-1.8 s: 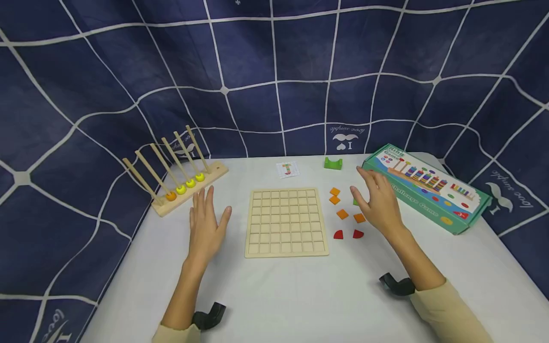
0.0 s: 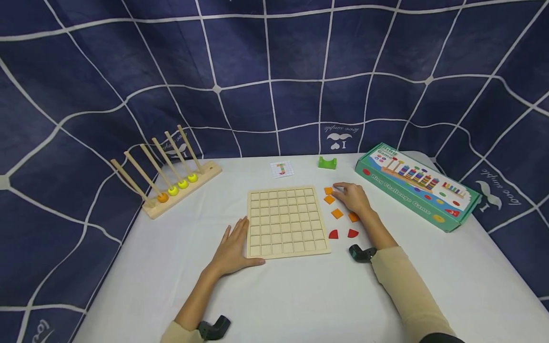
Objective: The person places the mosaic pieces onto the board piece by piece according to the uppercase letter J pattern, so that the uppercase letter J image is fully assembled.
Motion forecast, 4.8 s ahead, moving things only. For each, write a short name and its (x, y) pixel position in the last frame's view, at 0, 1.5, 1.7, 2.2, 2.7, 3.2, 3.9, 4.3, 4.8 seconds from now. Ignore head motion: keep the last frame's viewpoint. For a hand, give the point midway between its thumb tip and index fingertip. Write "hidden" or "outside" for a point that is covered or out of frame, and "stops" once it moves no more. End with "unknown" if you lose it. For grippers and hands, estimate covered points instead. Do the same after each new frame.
orange square tile: (329, 191) (274, 200) stops
green square tile: (352, 201) (352, 201) (352, 201) (352, 201) (352, 201) (352, 201) (352, 201) (350, 199) (318, 200)
right hand: (332, 190) (273, 200) (272, 202) (273, 200) (294, 201) (341, 201) (355, 204) (353, 203) (320, 203)

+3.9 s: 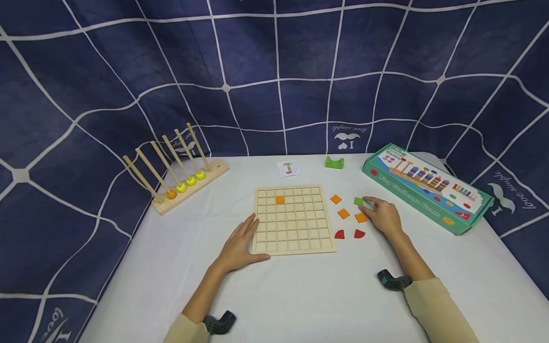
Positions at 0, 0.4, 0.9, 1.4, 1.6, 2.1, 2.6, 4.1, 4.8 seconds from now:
green square tile: (359, 201) (357, 200) (324, 200) (297, 202) (293, 199) stops
orange square tile: (336, 199) (336, 199) (336, 199) (336, 199) (336, 199) (336, 199) (336, 199) (335, 198) (307, 197)
right hand: (362, 204) (360, 203) (326, 203) (298, 202) (292, 199) (289, 199) (291, 197) (335, 199) (305, 197)

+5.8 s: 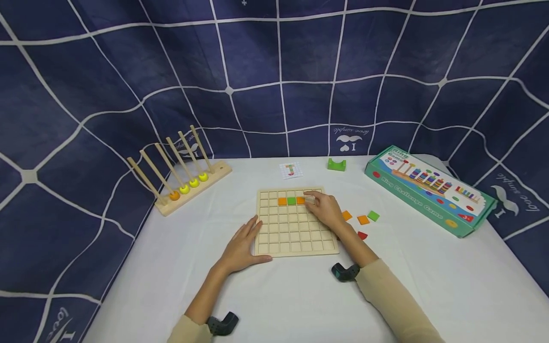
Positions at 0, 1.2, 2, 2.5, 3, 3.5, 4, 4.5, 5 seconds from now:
orange square tile: (347, 215) (347, 215) (329, 211) (302, 209) (293, 207) stops
right hand: (303, 199) (348, 217) (330, 214) (301, 210) (291, 209) (291, 209) (300, 210) (348, 212) (374, 217)

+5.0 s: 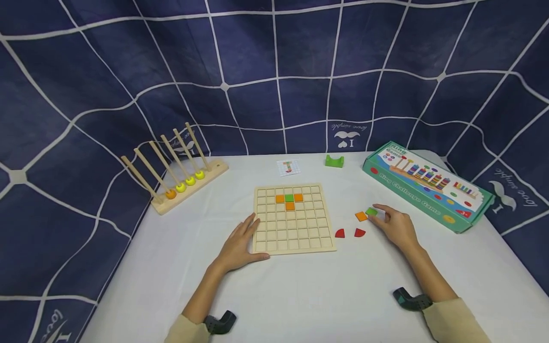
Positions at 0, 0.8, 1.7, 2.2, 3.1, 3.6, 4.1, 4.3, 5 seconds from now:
green square tile: (371, 212) (352, 208) (292, 213) stops
orange square tile: (361, 216) (361, 216) (361, 216) (361, 216) (361, 216) (361, 218) (335, 214) (316, 218) (291, 223)
right hand: (372, 214) (354, 212) (290, 216) (288, 216) (352, 214) (363, 221) (336, 218) (315, 221) (289, 225)

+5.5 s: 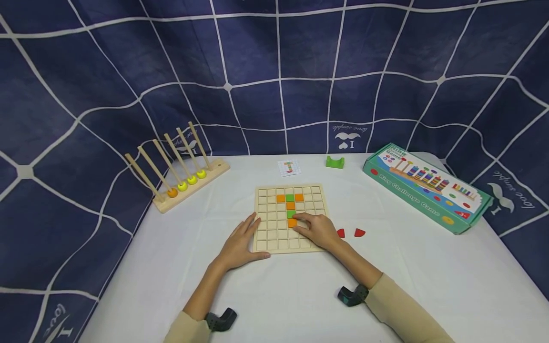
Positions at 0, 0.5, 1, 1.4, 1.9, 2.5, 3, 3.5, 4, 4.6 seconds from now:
red quarter-circle tile: (359, 232) (359, 232) (360, 232) (360, 232) (358, 229) (311, 228) (294, 231) stops
right hand: (290, 225) (292, 226) (340, 228) (359, 236) (357, 233) (308, 232) (290, 235) (289, 235) (289, 236) (328, 234)

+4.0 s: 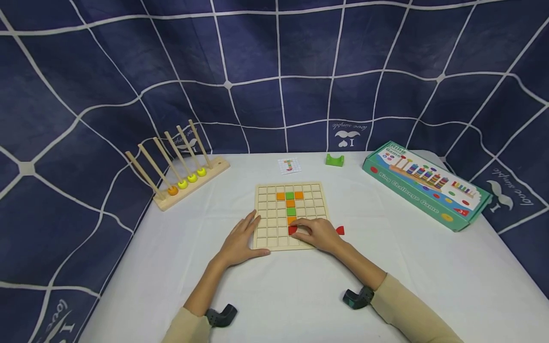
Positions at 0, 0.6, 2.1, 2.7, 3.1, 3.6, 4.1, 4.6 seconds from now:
red quarter-circle tile: (341, 230) (341, 230) (345, 219) (292, 233) (283, 232) stops
right hand: (289, 233) (328, 231) (346, 223) (293, 237) (283, 237) stops

